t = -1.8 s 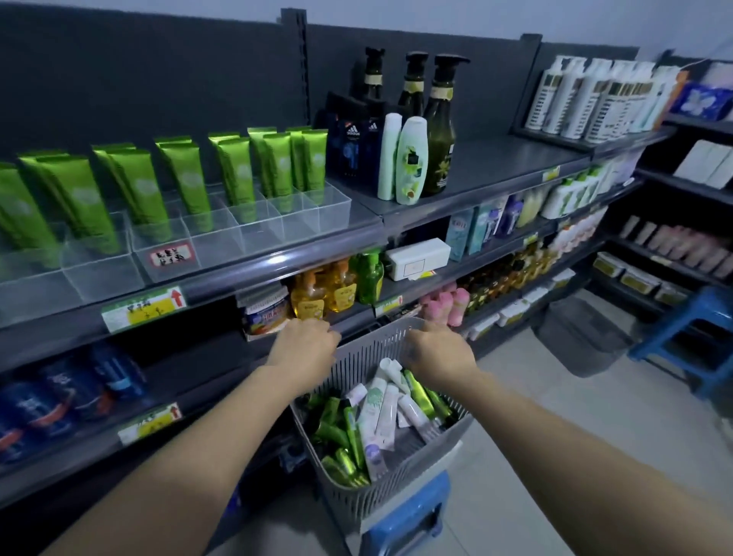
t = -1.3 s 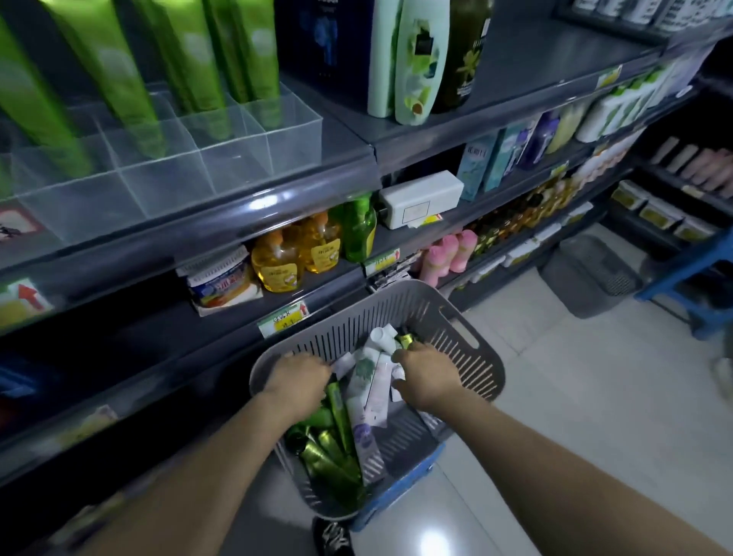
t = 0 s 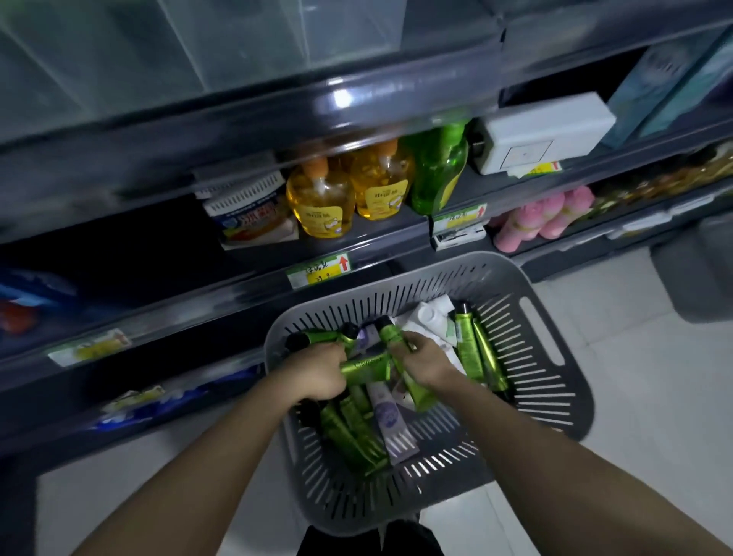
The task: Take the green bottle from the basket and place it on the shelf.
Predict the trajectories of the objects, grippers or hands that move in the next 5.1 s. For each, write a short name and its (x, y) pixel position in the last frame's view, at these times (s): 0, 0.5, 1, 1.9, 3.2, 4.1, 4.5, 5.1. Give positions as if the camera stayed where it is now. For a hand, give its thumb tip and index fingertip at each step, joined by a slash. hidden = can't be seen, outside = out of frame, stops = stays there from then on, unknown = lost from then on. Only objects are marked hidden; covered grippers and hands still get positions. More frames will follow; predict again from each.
green tube with black cap: (362, 370) (298, 356) (25, 363) hidden hidden hidden hidden hidden
green tube with black cap: (404, 363) (383, 347) (211, 367) hidden hidden outside outside outside
left hand: (334, 379)/(343, 371) (304, 361)/(295, 364) (16, 319)/(32, 306) unknown
right hand: (389, 342)/(394, 341) (393, 347)/(397, 335) (172, 298)/(193, 297) unknown

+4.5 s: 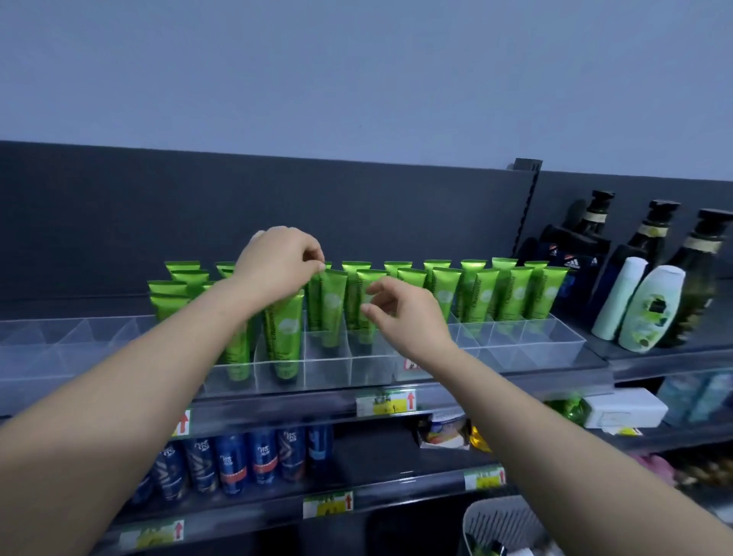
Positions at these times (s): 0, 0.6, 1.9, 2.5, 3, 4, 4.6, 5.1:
green tube with black cap: hidden hidden hidden outside outside (554, 552) (493, 519) (392, 459)
green tube with black cap: hidden hidden outside outside outside outside (525, 513) (440, 472)
left hand: (322, 261)/(322, 265) (527, 386)/(515, 367) outside/(512, 546) outside outside outside/(543, 545) (485, 515)/(481, 467) (390, 407)/(395, 397)
right hand: (362, 304)/(366, 293) (581, 410)/(576, 385) outside outside outside (567, 530)/(567, 534) (509, 475)/(532, 472) (434, 419)/(444, 424)

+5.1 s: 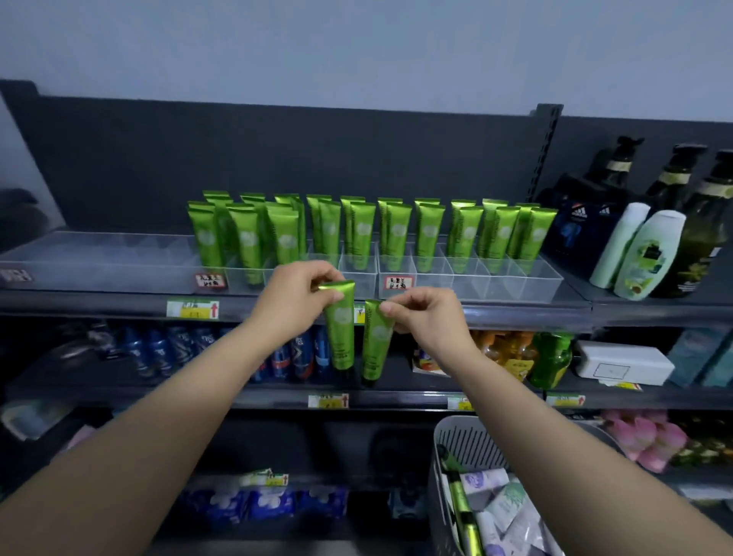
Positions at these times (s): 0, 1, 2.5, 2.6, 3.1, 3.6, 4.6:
green tube with black cap: (340, 328) (324, 219) (312, 228) (312, 228) hidden hidden hidden
green tube with black cap: (377, 343) (349, 231) (321, 250) stops
left hand: (343, 293)/(347, 285) (329, 185)/(328, 182) (319, 211)/(318, 208) (319, 211)/(317, 208) (352, 187)/(340, 193) (464, 297)/(463, 284) (471, 499)/(472, 496)
right hand: (379, 306)/(383, 308) (359, 194)/(359, 194) (332, 218)/(329, 218) (332, 219)/(330, 218) (379, 222)/(382, 217) (502, 328)/(514, 303) (563, 530)/(566, 511)

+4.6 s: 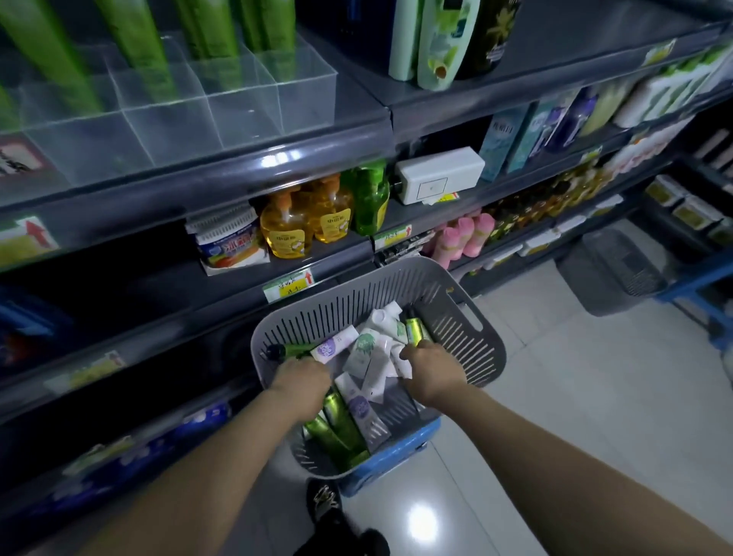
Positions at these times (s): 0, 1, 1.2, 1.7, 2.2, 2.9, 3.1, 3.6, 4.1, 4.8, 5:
green tube with black cap: hidden (323, 376) (323, 380) (337, 353) (320, 324) (152, 201) outside outside outside outside outside
green tube with black cap: (413, 330) (415, 337) (414, 341) (394, 326) (376, 308) (276, 217) (184, 164) outside outside outside outside
left hand: (312, 392)/(315, 385) (329, 371)/(334, 348) (323, 381)/(327, 367) (345, 331)/(337, 326) (314, 322)/(320, 311) (110, 136)/(115, 136) outside outside outside outside outside
right hand: (401, 376)/(404, 354) (413, 349)/(423, 340) (405, 345)/(419, 344) (396, 322)/(386, 320) (365, 305)/(371, 311) (265, 172)/(276, 170) (157, 89)/(153, 43) outside outside outside outside

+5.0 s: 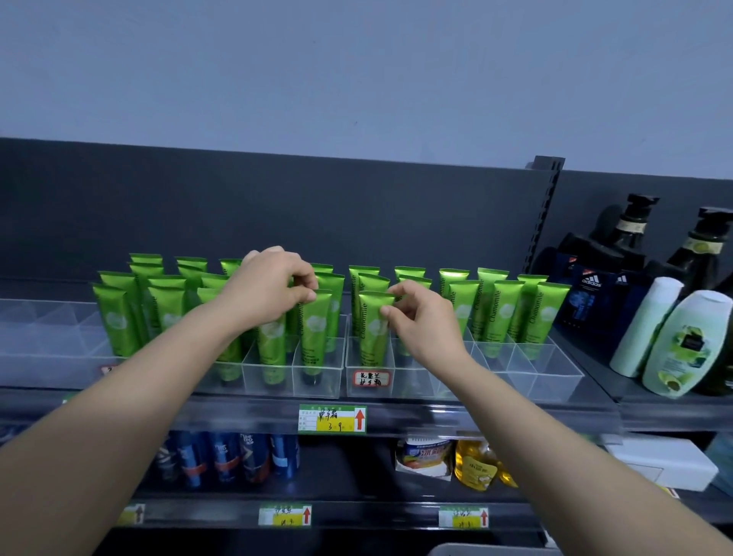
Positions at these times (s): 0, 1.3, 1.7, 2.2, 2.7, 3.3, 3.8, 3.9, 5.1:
green tube with black cap: (314, 334) (292, 314) stops
green tube with black cap: (373, 331) (388, 342) stops
green tube with black cap: outside outside outside outside outside outside outside (539, 548) (449, 327)
green tube with black cap: outside outside outside outside outside outside outside outside (522, 337)
left hand: (316, 289)/(315, 289) outside outside outside outside outside (495, 550)/(498, 505) (497, 530)/(498, 481) (438, 289)/(431, 281)
right hand: (381, 306)/(384, 295) outside/(545, 541) outside outside outside outside outside (546, 542)/(546, 535) (511, 304)/(529, 308)

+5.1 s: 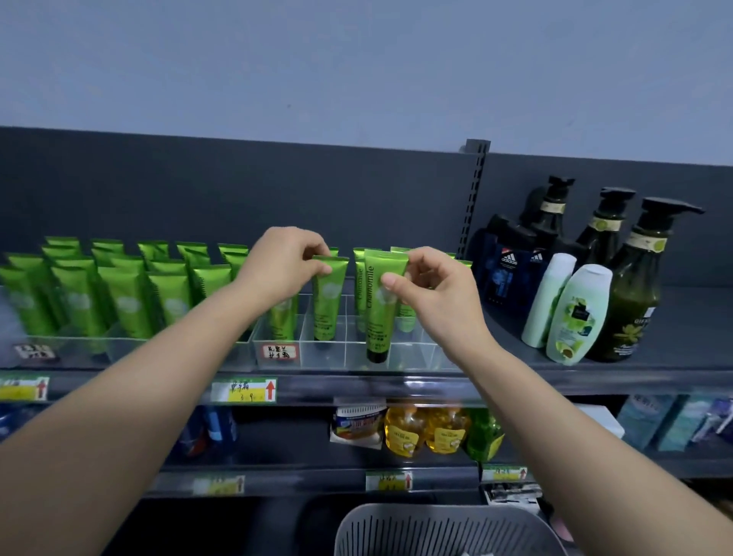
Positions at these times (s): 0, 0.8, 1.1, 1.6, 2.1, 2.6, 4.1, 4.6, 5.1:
green tube with black cap: (328, 298) (318, 311) stops
green tube with black cap: (381, 305) (370, 298) (369, 313) stops
green tube with black cap: outside outside outside outside outside outside outside (428, 538) (439, 470)
green tube with black cap: outside outside outside outside outside outside outside outside (458, 514)
left hand: (332, 265)/(327, 258) (319, 275)/(317, 274) (317, 275)/(316, 272) (319, 272)/(321, 267) (320, 280)/(323, 259) (368, 414)/(374, 403) outside outside/(440, 548) (444, 444)/(458, 463)
right hand: (383, 276)/(402, 280) (375, 274)/(387, 266) (375, 289)/(386, 283) (377, 292)/(384, 284) (405, 338)/(405, 321) (422, 463)/(419, 444) outside outside (477, 488)/(478, 492)

